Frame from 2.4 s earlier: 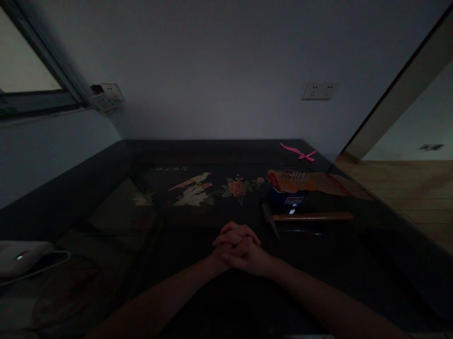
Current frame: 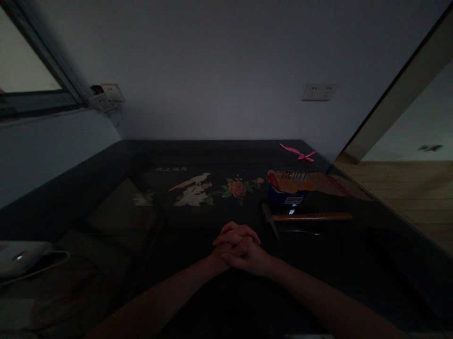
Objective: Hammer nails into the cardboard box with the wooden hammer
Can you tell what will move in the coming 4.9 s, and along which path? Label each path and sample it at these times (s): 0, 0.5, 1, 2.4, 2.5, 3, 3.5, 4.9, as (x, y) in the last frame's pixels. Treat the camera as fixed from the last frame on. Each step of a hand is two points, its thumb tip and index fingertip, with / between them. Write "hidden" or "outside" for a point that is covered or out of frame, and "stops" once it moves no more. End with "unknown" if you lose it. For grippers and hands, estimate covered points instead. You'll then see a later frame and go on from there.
wooden-handled hammer: (304, 218) (304, 218) (304, 218) (295, 217) (296, 216) (258, 232) hidden (191, 192)
left hand: (248, 248)/(258, 245) (251, 243)/(259, 228) unknown
right hand: (220, 260)/(212, 246) (221, 260)/(212, 239) (221, 258)/(213, 230) (329, 218)/(329, 210) (332, 219)/(331, 210) (307, 256)/(292, 242) unknown

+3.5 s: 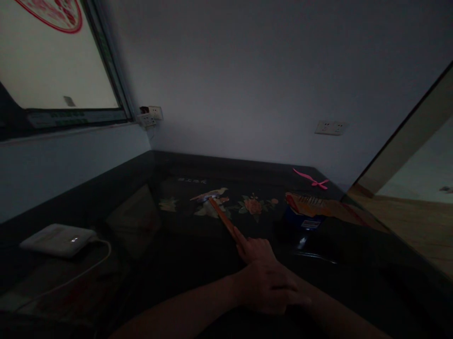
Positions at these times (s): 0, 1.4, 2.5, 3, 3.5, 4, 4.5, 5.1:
cardboard sheet with blue box: (317, 209) (318, 210) (314, 208) (285, 219) (279, 231) (276, 233) stops
small metal nails: (310, 200) (310, 200) (310, 200) (278, 209) (270, 218) (267, 219) (265, 220) hidden
left hand: (290, 308)/(307, 305) (281, 279)/(296, 282) (276, 273)/(287, 276) (255, 226)/(260, 221) (254, 224)/(255, 222) (252, 224)/(254, 222) (260, 221)/(257, 223) (181, 214)/(181, 213)

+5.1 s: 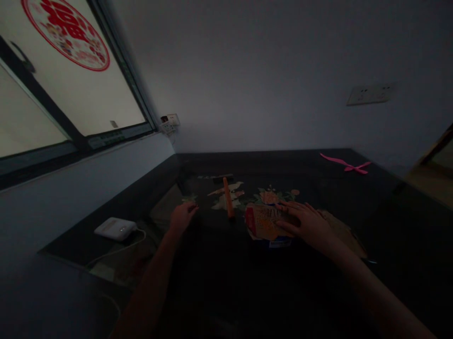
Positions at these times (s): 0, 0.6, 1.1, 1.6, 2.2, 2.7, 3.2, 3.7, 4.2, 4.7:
left hand: (196, 208)/(197, 207) (194, 215)/(194, 216) (189, 218)/(190, 215) (211, 205)/(214, 204) (273, 213)/(274, 214) (271, 210)/(270, 213) (239, 198)/(235, 201) (184, 224)/(181, 226) (184, 221)/(181, 220) (249, 207)/(249, 206)

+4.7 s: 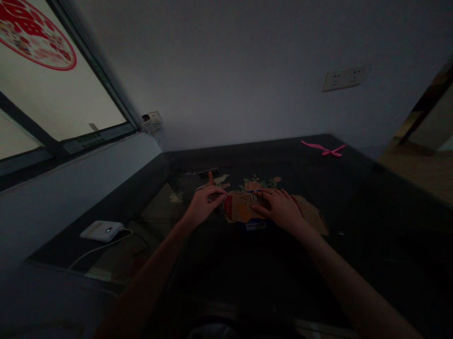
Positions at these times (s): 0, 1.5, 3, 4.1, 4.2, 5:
left hand: (224, 196)/(226, 196) (170, 228)/(172, 230) (264, 200)/(266, 199) (170, 216)/(167, 221) (164, 219)/(161, 225) (176, 223)/(176, 219)

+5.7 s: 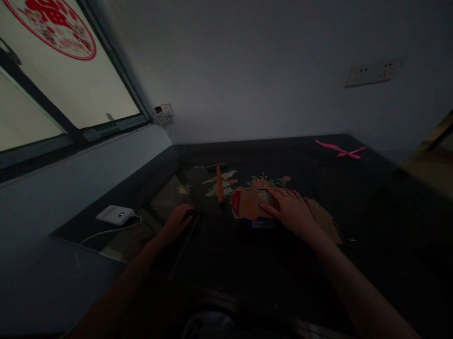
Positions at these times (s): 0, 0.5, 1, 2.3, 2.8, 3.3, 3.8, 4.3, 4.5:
cardboard sheet with blue box: (272, 209) (272, 209) (279, 205) (191, 177) (190, 178) (189, 179) stops
left hand: (191, 216)/(194, 210) (194, 216)/(196, 207) (255, 218)/(259, 186) (189, 183)/(185, 167) unknown
right hand: (262, 204)/(267, 189) (262, 202)/(265, 186) (256, 214)/(253, 218) (234, 257)/(239, 264) stops

